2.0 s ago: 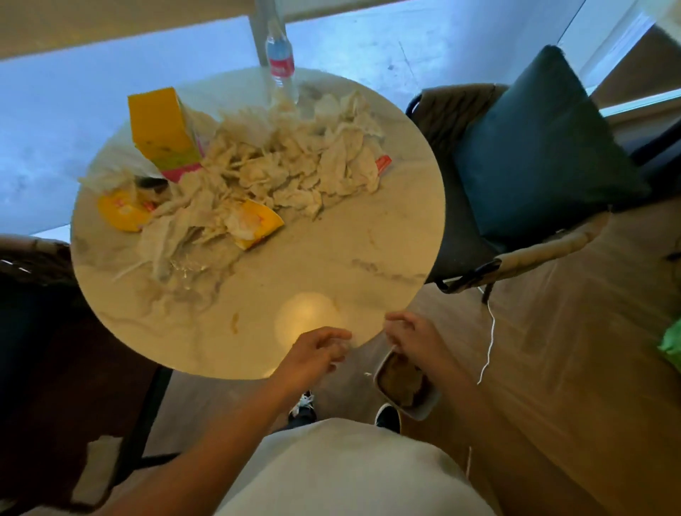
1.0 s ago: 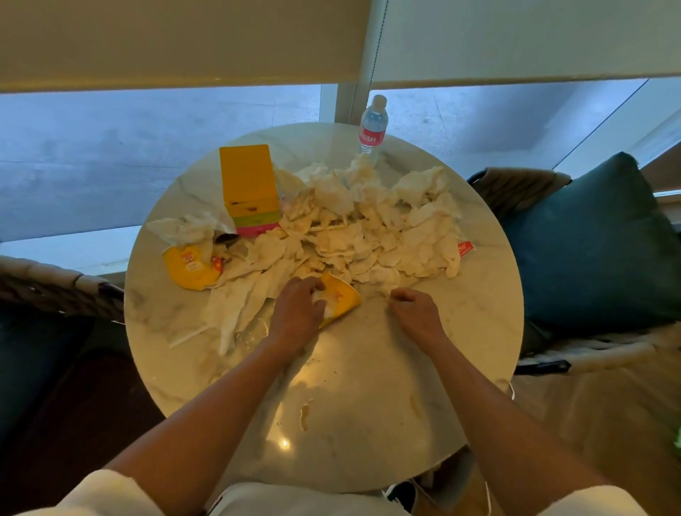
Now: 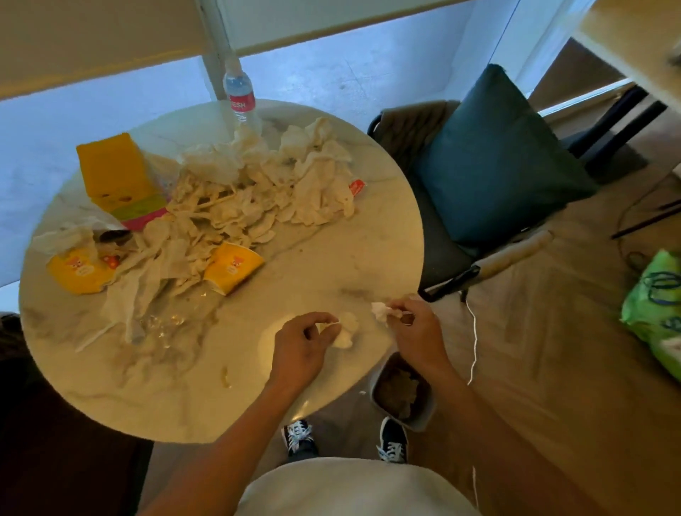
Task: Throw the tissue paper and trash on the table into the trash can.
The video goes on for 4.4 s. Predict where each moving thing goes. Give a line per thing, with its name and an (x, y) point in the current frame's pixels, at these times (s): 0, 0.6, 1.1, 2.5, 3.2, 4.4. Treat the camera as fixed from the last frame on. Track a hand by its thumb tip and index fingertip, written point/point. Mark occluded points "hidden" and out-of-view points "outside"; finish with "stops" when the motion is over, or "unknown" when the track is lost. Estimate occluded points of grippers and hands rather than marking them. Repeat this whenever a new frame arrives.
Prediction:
small white tissue piece: (343, 331) (448, 388) hidden hidden hidden hidden
small crumpled tissue scrap: (382, 312) (488, 425) (463, 423) hidden hidden hidden
long white tissue strip: (128, 301) (128, 301) (128, 301) (128, 301) (143, 289) (176, 339)
torn white tissue: (160, 275) (160, 275) (160, 275) (160, 275) (160, 275) (212, 315)
left hand: (336, 324)/(338, 323) (447, 395)/(444, 382) (421, 420)/(418, 412) (228, 340)/(230, 330) (147, 293)/(134, 291) (165, 305)/(162, 299)
right hand: (389, 314)/(386, 307) (490, 428)/(486, 418) (468, 425)/(462, 419) (292, 321)/(286, 316) (179, 319)/(174, 316) (204, 318)/(201, 314)

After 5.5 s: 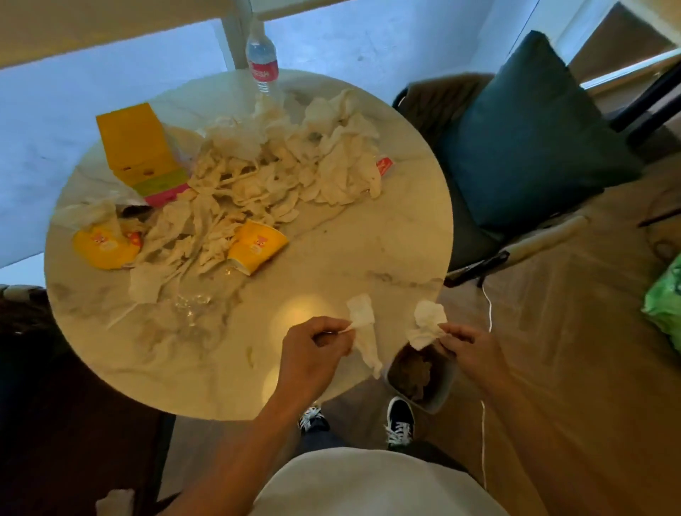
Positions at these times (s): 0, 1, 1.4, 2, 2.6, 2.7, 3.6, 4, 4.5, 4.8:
long white tissue strip: (364, 332) (452, 358) hidden hidden hidden hidden hidden hidden hidden hidden
torn white tissue: (427, 323) (490, 417) (454, 384) hidden hidden hidden hidden hidden hidden hidden
flat white tissue piece: (146, 283) (146, 283) (146, 283) (146, 283) (146, 283) (146, 283) (165, 288) (254, 297) (426, 348) (478, 375)
clear plastic wrapper: (194, 305) (194, 305) (194, 305) (194, 305) (194, 305) (194, 305) (194, 296) (321, 316) (490, 348) (511, 383)
left hand: (351, 334)/(353, 327) (444, 383)/(444, 377) (427, 390)/(427, 386) (418, 413)/(417, 402) (220, 344)/(227, 334) (189, 329)/(191, 320) (153, 288)/(153, 285) (231, 310)/(234, 305) (417, 351)/(424, 336) (474, 369)/(476, 363)
right hand: (439, 338)/(435, 328) (501, 425)/(495, 418) (466, 394)/(461, 385) (470, 378)/(461, 371) (277, 299)/(268, 294) (238, 302)/(234, 291) (211, 295)/(202, 291) (327, 314)/(324, 306) (504, 368)/(503, 366) (519, 403)/(520, 401)

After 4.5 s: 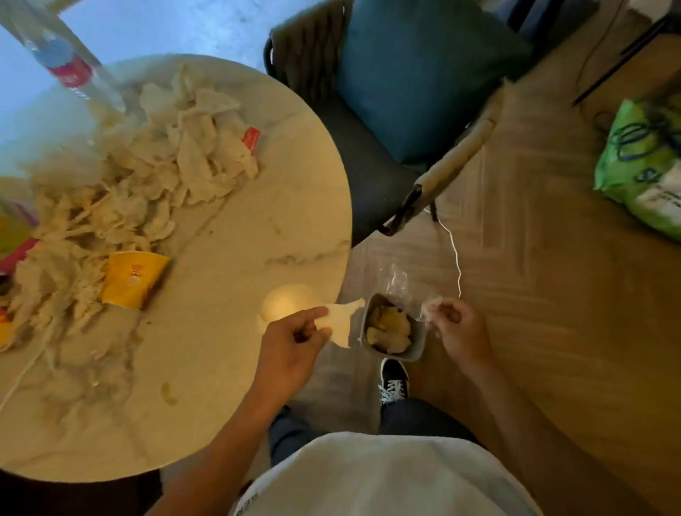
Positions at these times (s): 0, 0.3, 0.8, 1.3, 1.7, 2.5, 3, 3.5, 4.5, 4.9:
flat white tissue piece: (340, 320) (411, 323) (394, 329) (422, 319) hidden hidden hidden hidden hidden hidden
clear plastic wrapper: (410, 295) (454, 316) (410, 327) hidden hidden hidden hidden hidden hidden hidden
crumpled tissue wad: (95, 303) (95, 303) (95, 303) (95, 303) (95, 303) (95, 303) (105, 305) (52, 376) (89, 357) (244, 339)
tiny tissue scrap: hidden hidden hidden hidden hidden hidden hidden hidden (159, 331) (361, 306)
left hand: (325, 330)/(329, 311) (400, 321)/(402, 315) (389, 320)/(385, 320) (406, 343)/(409, 339) (378, 353)/(378, 347) (108, 404)/(107, 391) (21, 387)/(32, 376) (45, 382)/(53, 358) (92, 361)/(82, 361) (239, 363)/(248, 336)
right hand: (429, 310)/(427, 308) (466, 332)/(466, 330) (427, 338)/(424, 334) (443, 338)/(439, 333) (415, 326)/(409, 317) (166, 340)/(159, 320) (101, 294)/(109, 293) (51, 374)/(42, 373) (178, 329)/(151, 329) (369, 308)/(364, 297)

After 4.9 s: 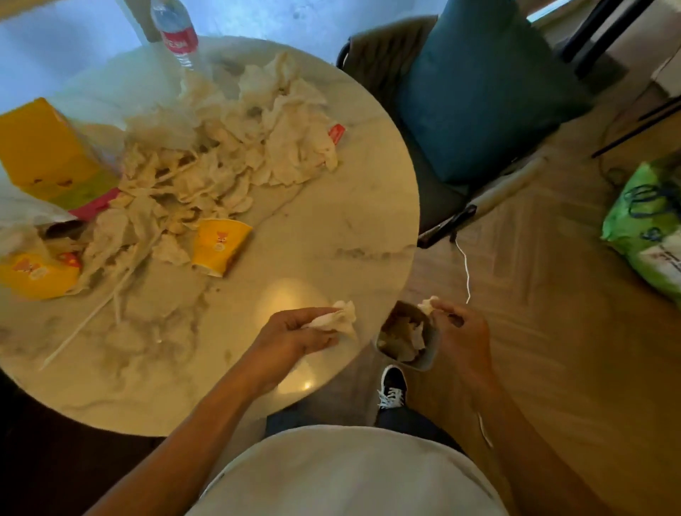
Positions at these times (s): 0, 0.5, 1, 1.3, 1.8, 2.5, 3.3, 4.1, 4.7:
crumpled tissue wad: (335, 318) (475, 320) (451, 321) (466, 328) hidden hidden hidden hidden hidden
tiny tissue scrap: (428, 306) (468, 336) hidden hidden hidden hidden hidden hidden hidden
small ragged tissue piece: (170, 250) (170, 250) (170, 250) (170, 250) (170, 250) (170, 250) (147, 300) (91, 340) (196, 313)
twisted white tissue: (101, 247) (101, 247) (101, 247) (101, 247) (101, 247) (101, 247) (101, 247) (110, 261) (287, 279)
left hand: (335, 340)/(346, 315) (456, 347)/(459, 320) (448, 338)/(441, 325) (452, 332)/(453, 328) (451, 343)/(457, 335) (209, 347)/(216, 335) (110, 313)/(102, 287) (73, 329)/(73, 321) (191, 301)/(189, 290)
right hand: (436, 309)/(431, 299) (474, 338)/(468, 332) (450, 349)/(443, 341) (463, 358)/(457, 350) (454, 329)/(447, 320) (222, 287)/(220, 271) (132, 280)/(135, 292) (117, 246)/(122, 251) (304, 289)/(309, 287)

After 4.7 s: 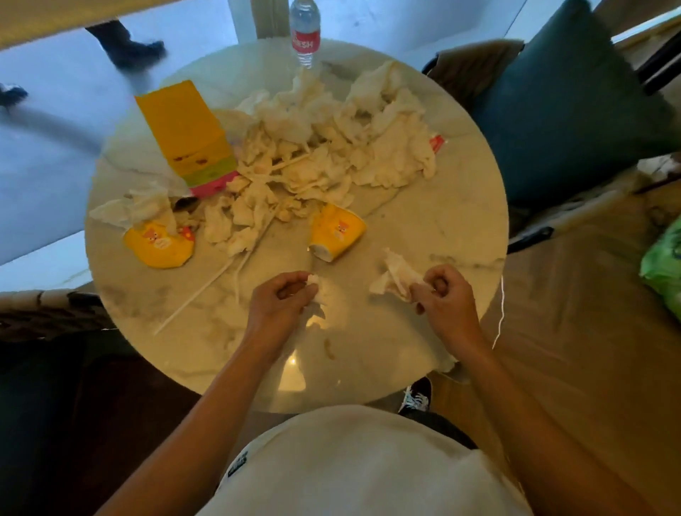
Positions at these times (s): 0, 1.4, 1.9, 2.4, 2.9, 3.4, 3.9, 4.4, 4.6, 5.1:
small ragged tissue piece: (315, 298) (509, 350) hidden hidden hidden hidden hidden hidden hidden hidden
wide crumpled white tissue: (249, 229) (249, 229) (249, 229) (249, 229) (249, 229) (258, 235) (253, 293) (240, 313) (243, 311) (283, 312)
small crumpled white tissue: hidden hidden hidden hidden hidden hidden (261, 239) (263, 244) (282, 249) (334, 263)
left hand: (317, 286)/(314, 275) (502, 358)/(497, 345) (507, 355)/(505, 351) (495, 384)/(497, 372) (332, 335)/(340, 320) (227, 291)/(227, 275) (242, 300)/(245, 278) (218, 305)/(216, 298) (222, 303)/(214, 302) (271, 306)/(271, 306)
right hand: (413, 289)/(423, 287) (499, 375)/(489, 367) (512, 381)/(503, 372) (528, 338)/(515, 327) (358, 279)/(347, 267) (265, 240)/(268, 242) (254, 310)/(255, 313) (260, 257)/(269, 230) (274, 250)/(275, 241) (339, 269)/(335, 264)

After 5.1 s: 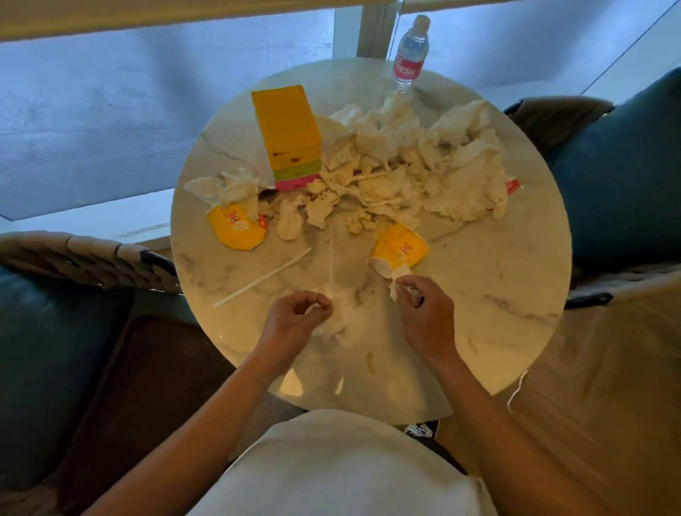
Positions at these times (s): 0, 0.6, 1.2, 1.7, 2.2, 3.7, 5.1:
wide crumpled white tissue: (335, 316) (513, 389) (540, 424) (502, 403) hidden hidden hidden
small crumpled white tissue: (401, 282) (604, 413) (548, 422) hidden hidden hidden hidden
long white straw: (263, 277) (263, 277) hidden hidden hidden (290, 264) (552, 422)
bent white straw: (331, 261) (331, 261) hidden hidden hidden (331, 275) (598, 461)
left hand: (331, 308)/(332, 308) (510, 400)/(540, 379) (545, 419)/(553, 414) (509, 412)/(504, 397) (528, 422)/(523, 414) (270, 285)/(276, 265) (537, 422)/(539, 433)
right hand: (400, 288)/(397, 282) (584, 421)/(588, 402) (535, 429)/(529, 414) (529, 439)/(522, 425) (549, 423)/(542, 410) (337, 302)/(342, 293) (580, 475)/(576, 463)

